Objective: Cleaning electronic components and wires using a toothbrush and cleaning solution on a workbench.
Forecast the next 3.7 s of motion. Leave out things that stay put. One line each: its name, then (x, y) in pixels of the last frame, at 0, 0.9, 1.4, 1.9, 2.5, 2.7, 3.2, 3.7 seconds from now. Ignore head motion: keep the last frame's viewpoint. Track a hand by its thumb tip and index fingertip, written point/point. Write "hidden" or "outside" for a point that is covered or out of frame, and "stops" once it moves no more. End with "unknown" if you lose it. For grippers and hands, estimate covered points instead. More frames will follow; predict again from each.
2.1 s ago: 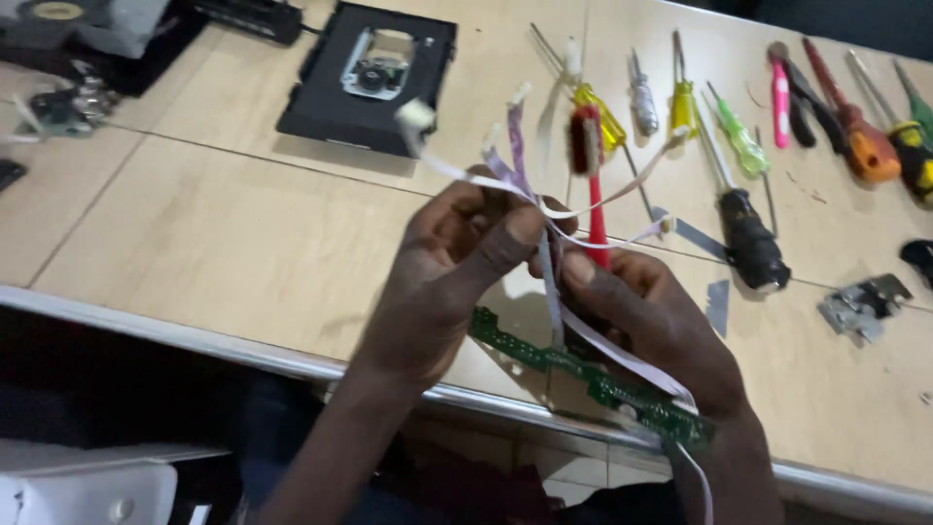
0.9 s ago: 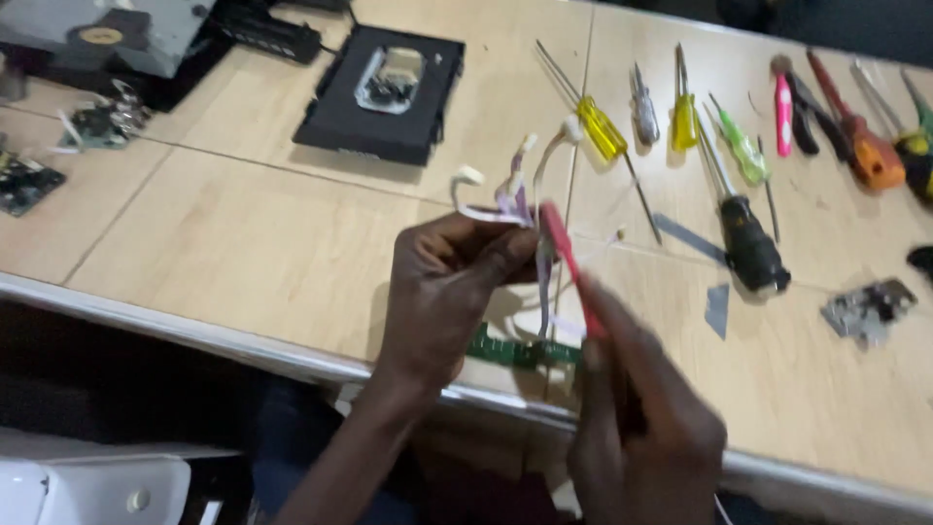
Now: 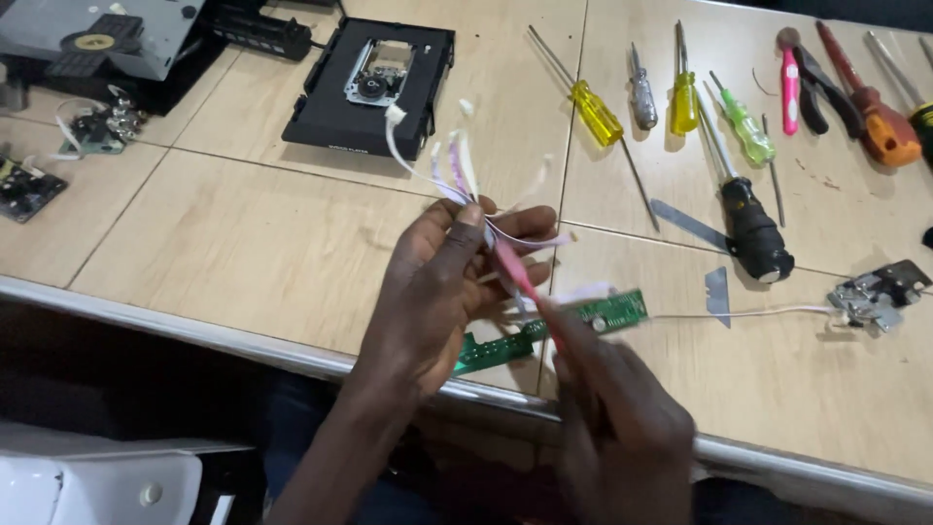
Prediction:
red toothbrush: (542, 306) (750, 343) (900, 362) (851, 336) (799, 362) (760, 347) (683, 308) (760, 334)
long green circuit board with ribbon cables: (539, 330) (512, 315) (473, 301) (374, 266) stops
small circuit board on a thin wire: (857, 318) (857, 318) (857, 318) (872, 371) (778, 376) (739, 356) (620, 312) (579, 281)
left hand: (482, 208)/(491, 214) (469, 201)/(476, 192) (471, 207)/(465, 193) (531, 271)/(533, 237) (706, 393)/(711, 361) (677, 372)/(688, 345) (609, 333)/(597, 303) (581, 313)/(564, 262)
right hand: (563, 358)/(546, 300) (786, 414)/(784, 337) (854, 387)/(888, 362) (825, 366)/(814, 357) (730, 391)/(728, 363) (698, 383)/(699, 349) (626, 335)/(627, 310) (787, 357)/(763, 307)

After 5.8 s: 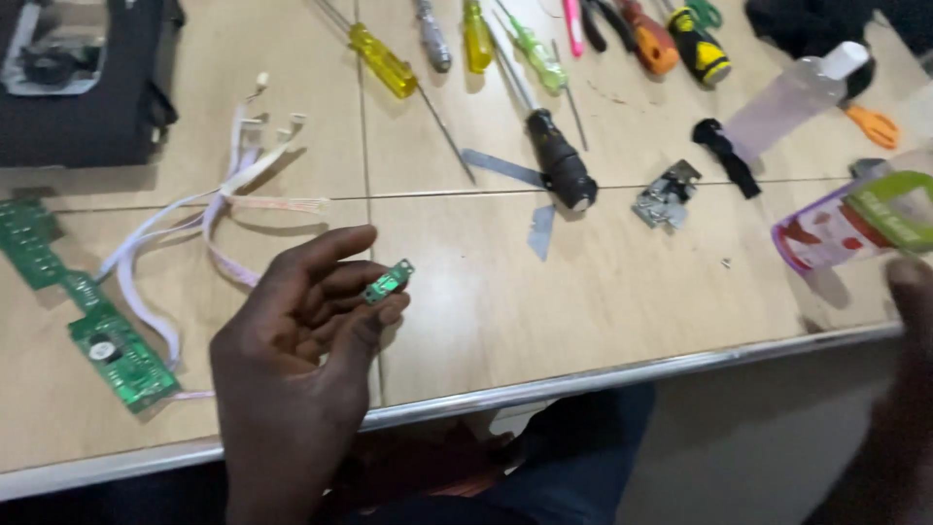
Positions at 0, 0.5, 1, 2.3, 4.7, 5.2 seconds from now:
red toothbrush: hidden hidden (737, 365) (582, 359) hidden hidden
small circuit board on a thin wire: (388, 281) (397, 293) (400, 299) (382, 303) (398, 296) (402, 297)
purple cleaning solution bottle with white cap: (857, 219) (829, 219) (590, 248) (458, 265) (715, 257) (715, 257)
left hand: (395, 299)/(369, 238) (398, 312)/(382, 247) (393, 322)/(387, 260) (389, 321)/(372, 253) stops

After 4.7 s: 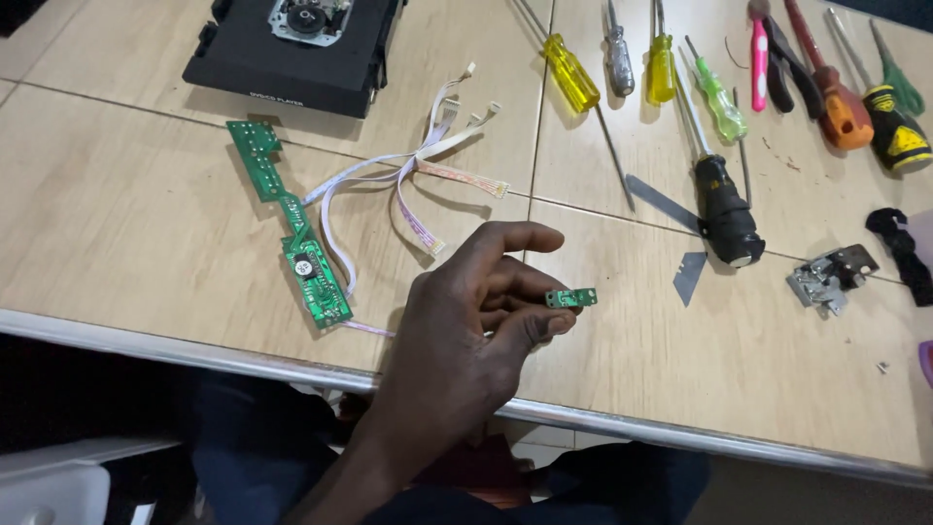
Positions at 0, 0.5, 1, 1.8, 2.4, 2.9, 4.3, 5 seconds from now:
red toothbrush: hidden hidden (794, 316) (641, 317) (639, 319) (604, 322) (643, 324) (617, 317)
left hand: (562, 314)/(562, 249) (560, 317)/(559, 250) (562, 316)/(559, 251) (535, 318)/(560, 248) (555, 311)/(560, 248) (538, 317)/(559, 248) (563, 308)/(545, 242) (556, 307)/(546, 241)

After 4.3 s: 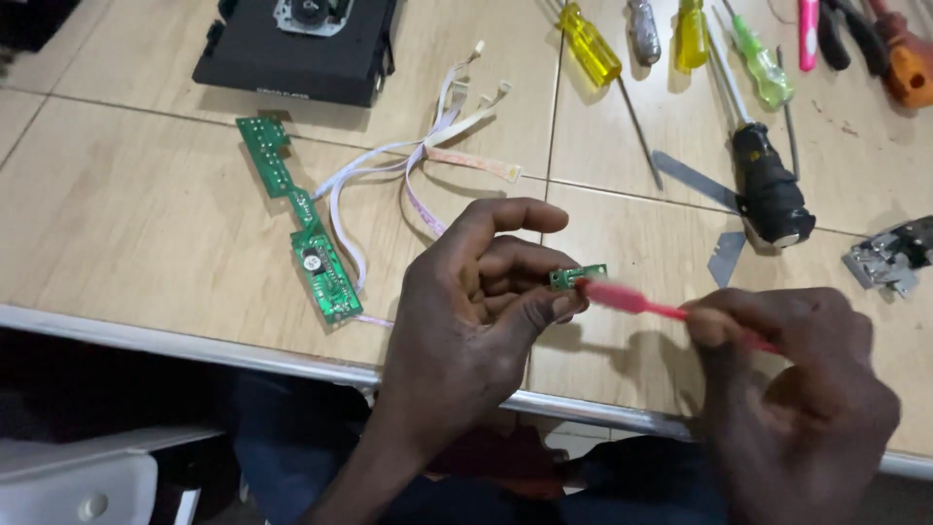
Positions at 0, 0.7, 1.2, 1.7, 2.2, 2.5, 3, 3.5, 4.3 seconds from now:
red toothbrush: (674, 312) (643, 305) (695, 263) (644, 306) (698, 290) (695, 283) (694, 306) (646, 307) (688, 285)
small circuit board on a thin wire: (579, 274) (590, 275) (589, 277) (592, 275) (584, 270) (585, 268) (583, 269) (598, 268) (581, 269)
left hand: (580, 297)/(560, 226) (573, 296)/(561, 224) (587, 293)/(561, 221) (595, 284)/(562, 222) (587, 287)/(567, 213) (587, 285)/(561, 214) (577, 288)/(559, 213) (599, 276)/(556, 214) (582, 281)/(549, 218)
right hand: (704, 301)/(702, 308) (674, 292)/(676, 293) (737, 263)/(740, 263) (668, 294)/(662, 309) (742, 282)/(733, 282) (729, 278)/(731, 282) (734, 302)/(724, 298) (678, 293)/(678, 291) (724, 285)/(733, 284)

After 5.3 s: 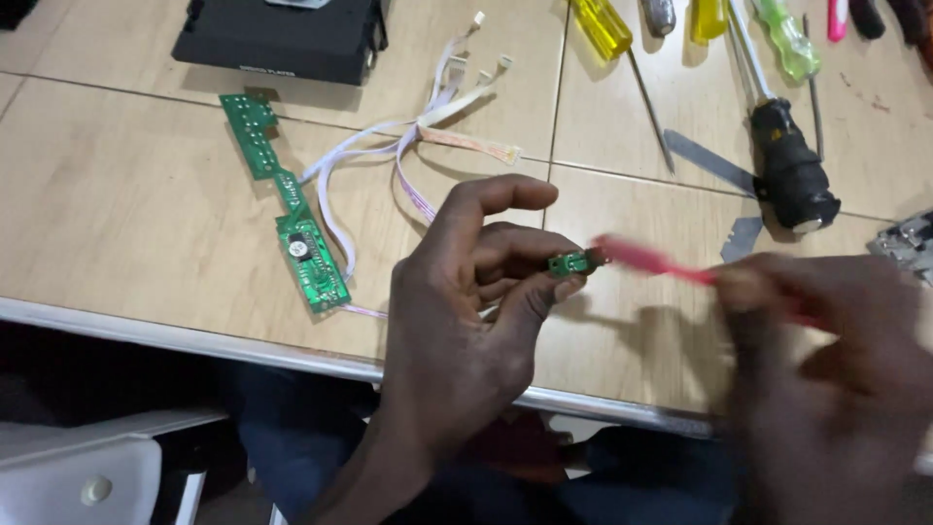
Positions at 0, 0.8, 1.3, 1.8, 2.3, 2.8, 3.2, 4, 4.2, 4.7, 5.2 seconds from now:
red toothbrush: (697, 276) (640, 293) (696, 277) (669, 288) (857, 329) (899, 380) (888, 397) (772, 301) (722, 315) (663, 320) (716, 296)
small circuit board on a thin wire: (576, 262) (584, 256) (570, 257) (557, 265) (610, 280) (626, 307) (607, 318) (592, 295) (588, 294) (575, 298) (582, 292)
left hand: (573, 278)/(551, 200) (571, 268)/(547, 201) (568, 276)/(539, 198) (545, 284)/(540, 202) (568, 295)/(582, 234) (545, 366)/(553, 317) (553, 449)/(559, 370) (557, 309)/(592, 259) (561, 314)/(594, 255) (553, 314)/(595, 251) (552, 315)/(588, 262)
right hand: (736, 271)/(739, 275) (668, 280)/(662, 287) (734, 279)/(740, 275) (705, 283)/(703, 288) (707, 287)/(669, 286) (661, 288)/(635, 295) (651, 295)/(630, 301) (805, 336)/(762, 295) (754, 327)/(734, 297) (689, 328)/(673, 305) (740, 315)/(730, 290)

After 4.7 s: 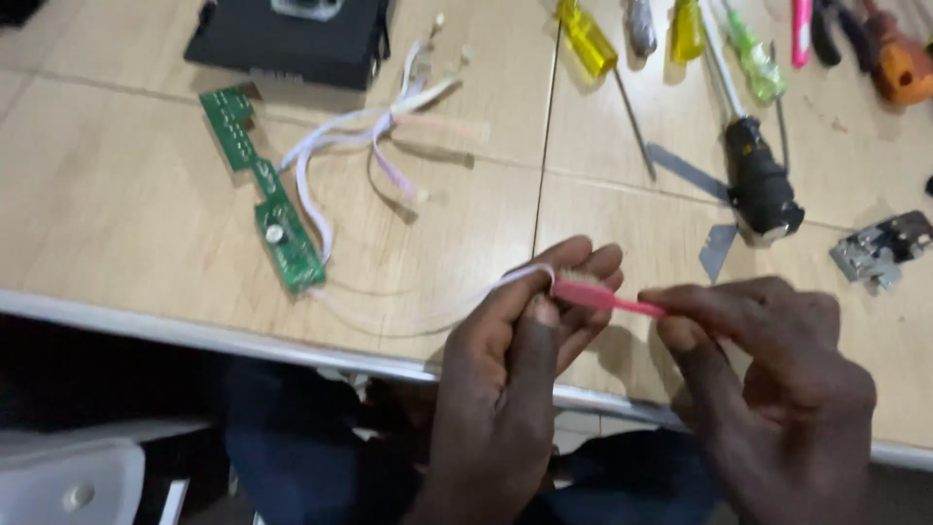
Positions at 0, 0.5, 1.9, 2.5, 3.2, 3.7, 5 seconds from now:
red toothbrush: (644, 309) (692, 287) (648, 305) (672, 292) (661, 299) (657, 298) (685, 319)
small circuit board on a thin wire: (566, 286) (572, 281) (568, 286) (568, 281) (562, 284) (562, 274) (587, 317)
left hand: (546, 298)/(583, 244) (545, 300)/(577, 255) (549, 301)/(583, 260) (542, 307)/(571, 265) (543, 289)/(582, 253) (544, 286)/(581, 244) (585, 326)/(617, 254)
right hand: (668, 316)/(653, 295) (713, 304)/(704, 281) (666, 315)/(659, 296) (698, 301)/(687, 281) (681, 301)/(678, 288) (682, 305)/(672, 290) (703, 333)/(679, 317)

